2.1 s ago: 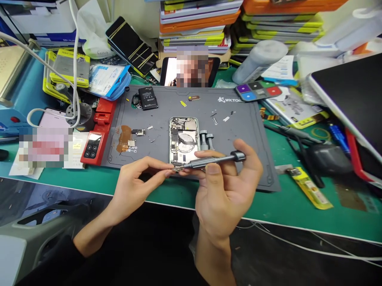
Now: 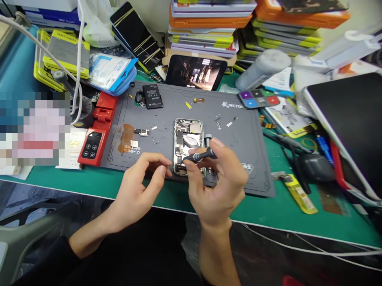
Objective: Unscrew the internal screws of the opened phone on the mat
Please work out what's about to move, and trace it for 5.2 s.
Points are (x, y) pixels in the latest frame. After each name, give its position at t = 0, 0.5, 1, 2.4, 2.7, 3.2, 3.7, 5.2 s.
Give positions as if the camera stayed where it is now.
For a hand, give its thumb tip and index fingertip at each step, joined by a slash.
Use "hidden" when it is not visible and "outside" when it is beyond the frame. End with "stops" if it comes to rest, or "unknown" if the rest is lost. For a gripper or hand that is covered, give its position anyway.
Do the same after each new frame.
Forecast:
gray precision screwdriver: (200, 156) (199, 161) (202, 160) (269, 169) (267, 170) (263, 169) (264, 170) (267, 165)
small black phone component: (141, 132) (141, 132) (141, 132) (165, 167) (169, 168) (168, 168) (167, 169) (165, 168)
left hand: (163, 168)/(169, 164) (171, 177)/(174, 177) (126, 141)/(129, 131) (163, 167)/(167, 163) (168, 171)/(171, 164) (169, 164)/(167, 164) (163, 164)/(165, 162) (162, 174)/(162, 163)
right hand: (182, 164)/(218, 147) (193, 164)/(218, 151) (196, 163)/(219, 149) (273, 167)/(314, 153) (269, 168)/(309, 154) (262, 168)/(299, 154) (265, 168)/(303, 154) (264, 165)/(304, 150)

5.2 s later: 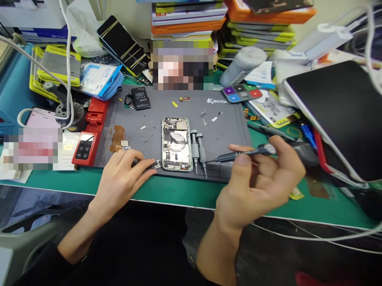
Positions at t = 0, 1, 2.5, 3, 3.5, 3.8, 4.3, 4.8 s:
gray precision screwdriver: (242, 155) (238, 153) (213, 154) (214, 155) (225, 156) (241, 154) (263, 165) (250, 157)
gray precision screwdriver: (202, 152) (202, 152) (202, 152) (201, 144) (209, 152) stops
left hand: (152, 171)/(152, 160) (184, 168)/(185, 161) (178, 179)/(186, 167) (177, 180)/(186, 168) (178, 179)/(186, 167) (178, 179)/(188, 167) (177, 179)/(188, 167) (182, 179)/(188, 167)
right hand: (239, 155)/(271, 139) (238, 155)/(269, 139) (201, 146)/(203, 145) (204, 147)/(204, 147) (216, 151)/(217, 149) (237, 153)/(266, 144) (269, 163)/(318, 142) (255, 157)/(285, 139)

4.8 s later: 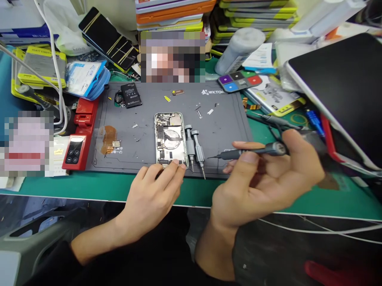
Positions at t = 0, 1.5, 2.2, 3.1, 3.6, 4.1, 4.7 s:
gray precision screwdriver: (245, 153) (215, 164) (213, 162) (212, 161) (213, 162) (239, 160) (214, 152)
right hand: (249, 154)/(281, 132) (228, 156)/(238, 139) (220, 156)/(232, 139) (220, 155)/(230, 139) (220, 156)/(230, 140) (246, 157)/(272, 135) (202, 156)/(245, 134)

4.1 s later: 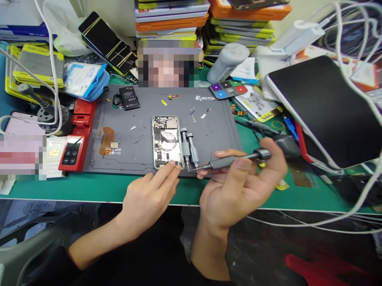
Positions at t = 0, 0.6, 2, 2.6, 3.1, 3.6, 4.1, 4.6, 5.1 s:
gray precision screwdriver: (232, 160) (211, 152) (202, 155) (199, 156) (200, 156) (201, 165) (161, 169) (161, 171) (208, 160)
left hand: (174, 179)/(178, 167) (174, 179)/(179, 167) (173, 179)/(179, 168) (173, 179)/(178, 167) (174, 180)/(179, 167) (174, 182)/(177, 173) (170, 186)/(168, 192) (170, 186)/(169, 189) (175, 182)/(176, 170)
right hand: (238, 157)/(260, 138) (199, 156)/(238, 135) (196, 157)/(224, 138) (199, 158)/(214, 139) (204, 160)/(214, 140) (185, 166)/(214, 152) (166, 177)/(155, 172) (166, 177)/(156, 169) (198, 158)/(227, 134)

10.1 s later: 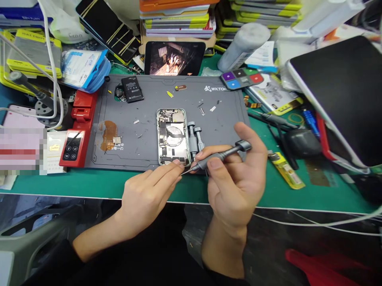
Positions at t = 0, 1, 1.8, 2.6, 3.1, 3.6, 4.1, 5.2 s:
gray precision screwdriver: (217, 157) (217, 157) (218, 158) (200, 150) (187, 151) (184, 155) (189, 154) (263, 174)
left hand: (175, 177)/(182, 168) (177, 177)/(183, 168) (177, 178)/(183, 168) (176, 179)/(182, 170) (175, 179)/(182, 169) (173, 185)/(180, 175) (126, 155)/(128, 150) (162, 172)/(159, 182)
right hand: (207, 159)/(238, 126) (207, 160)/(236, 127) (207, 161)/(237, 126) (181, 155)/(220, 129) (178, 158)/(203, 137) (186, 157)/(195, 137) (187, 157)/(202, 139) (217, 168)/(348, 169)

